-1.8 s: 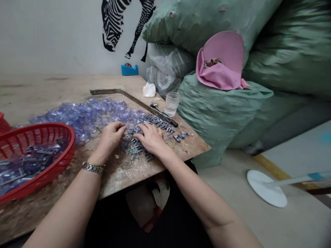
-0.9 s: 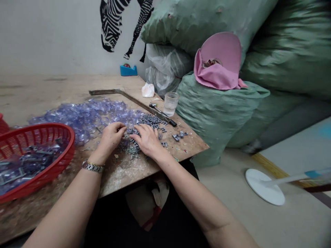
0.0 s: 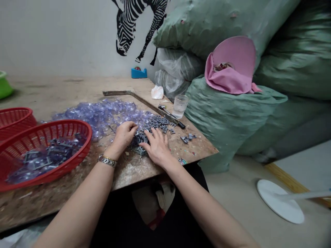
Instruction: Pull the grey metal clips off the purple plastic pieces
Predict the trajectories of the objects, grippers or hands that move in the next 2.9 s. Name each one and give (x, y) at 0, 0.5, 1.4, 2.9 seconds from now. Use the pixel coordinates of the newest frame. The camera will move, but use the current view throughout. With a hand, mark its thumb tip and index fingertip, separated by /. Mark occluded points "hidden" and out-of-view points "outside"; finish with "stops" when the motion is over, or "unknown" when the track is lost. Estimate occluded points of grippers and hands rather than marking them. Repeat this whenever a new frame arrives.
pile of grey metal clips: (151, 131) (148, 133) stops
right hand: (141, 142)/(144, 131) (140, 147)/(142, 136) (153, 131)/(155, 124) (159, 121)/(156, 121)

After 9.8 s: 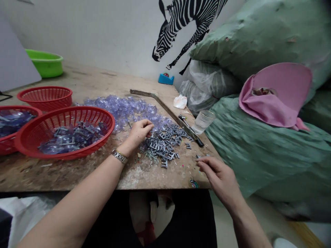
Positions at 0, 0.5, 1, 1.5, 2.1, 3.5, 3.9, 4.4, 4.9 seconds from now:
left hand: (153, 126)/(152, 129) (154, 126)/(152, 128) (154, 125)/(152, 127) (154, 126)/(153, 128) (157, 127)/(154, 128) (163, 129)/(159, 131) (163, 129)/(158, 130) (159, 126)/(155, 128) (163, 129)/(158, 131)
right hand: (199, 161)/(195, 163) (175, 134)/(173, 136) (165, 131)/(163, 133) (161, 137)/(163, 136) (166, 131)/(168, 134) (164, 131)/(164, 128) (165, 130)/(164, 132) (167, 129)/(172, 130) (165, 130)/(167, 132)

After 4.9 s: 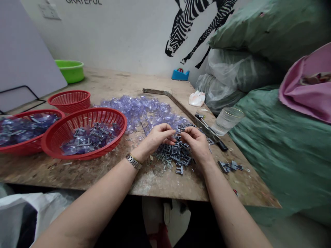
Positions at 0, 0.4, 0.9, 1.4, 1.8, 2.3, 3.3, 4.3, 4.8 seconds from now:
left hand: (178, 131)/(172, 133) (179, 133)/(173, 134) (177, 132)/(171, 134) (175, 133)/(171, 134) (174, 133)/(171, 135) (172, 134)/(170, 137) (176, 134)/(175, 139) stops
right hand: (180, 133)/(183, 135) (180, 133)/(184, 135) (181, 132)/(183, 134) (180, 133)/(182, 135) (179, 133)/(181, 135) (179, 134)/(181, 136) (180, 134)/(182, 137) (176, 135)/(176, 132) (175, 135)/(175, 131)

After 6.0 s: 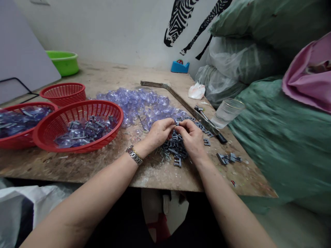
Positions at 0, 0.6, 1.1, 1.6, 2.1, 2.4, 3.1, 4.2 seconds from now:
purple plastic piece: (176, 123) (177, 122) (176, 122) (176, 122) (177, 122) (177, 122) (158, 101) hidden
grey metal clip: (177, 124) (178, 123) (177, 123) (177, 124) (178, 123) (178, 123) (159, 105) hidden
left hand: (175, 126)/(171, 132) (176, 125)/(174, 131) (173, 127)/(172, 132) (176, 128)/(172, 133) (174, 126)/(171, 132) (174, 126)/(172, 132) (158, 106)/(160, 110) (156, 125)/(158, 127)
right hand: (176, 126)/(178, 129) (177, 125)/(178, 123) (177, 125)/(175, 123) (178, 126)/(176, 125) (177, 126)/(180, 124) (178, 126)/(181, 125) (181, 123)/(183, 118) (177, 127)/(175, 128)

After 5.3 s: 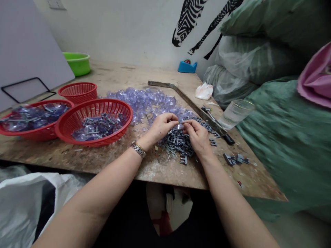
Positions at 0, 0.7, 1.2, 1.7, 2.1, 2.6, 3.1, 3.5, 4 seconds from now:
purple plastic piece: (180, 126) (182, 126) (171, 123) (171, 124) (176, 125) (183, 132) (183, 131) (182, 131) (180, 126)
left hand: (178, 123)/(178, 124) (184, 126)/(179, 126) (174, 118)/(171, 119) (174, 118)/(171, 120) (177, 122)/(173, 123) (186, 136)/(183, 135) (184, 131)/(181, 132) (183, 131)/(180, 130) (181, 124)/(177, 125)
right hand: (185, 124)/(181, 125) (184, 124)/(186, 121) (178, 133)/(180, 135) (175, 142)/(177, 142) (182, 128)/(185, 132) (184, 124)/(189, 130) (184, 124)/(186, 130) (182, 128)/(185, 131) (186, 123)/(191, 125)

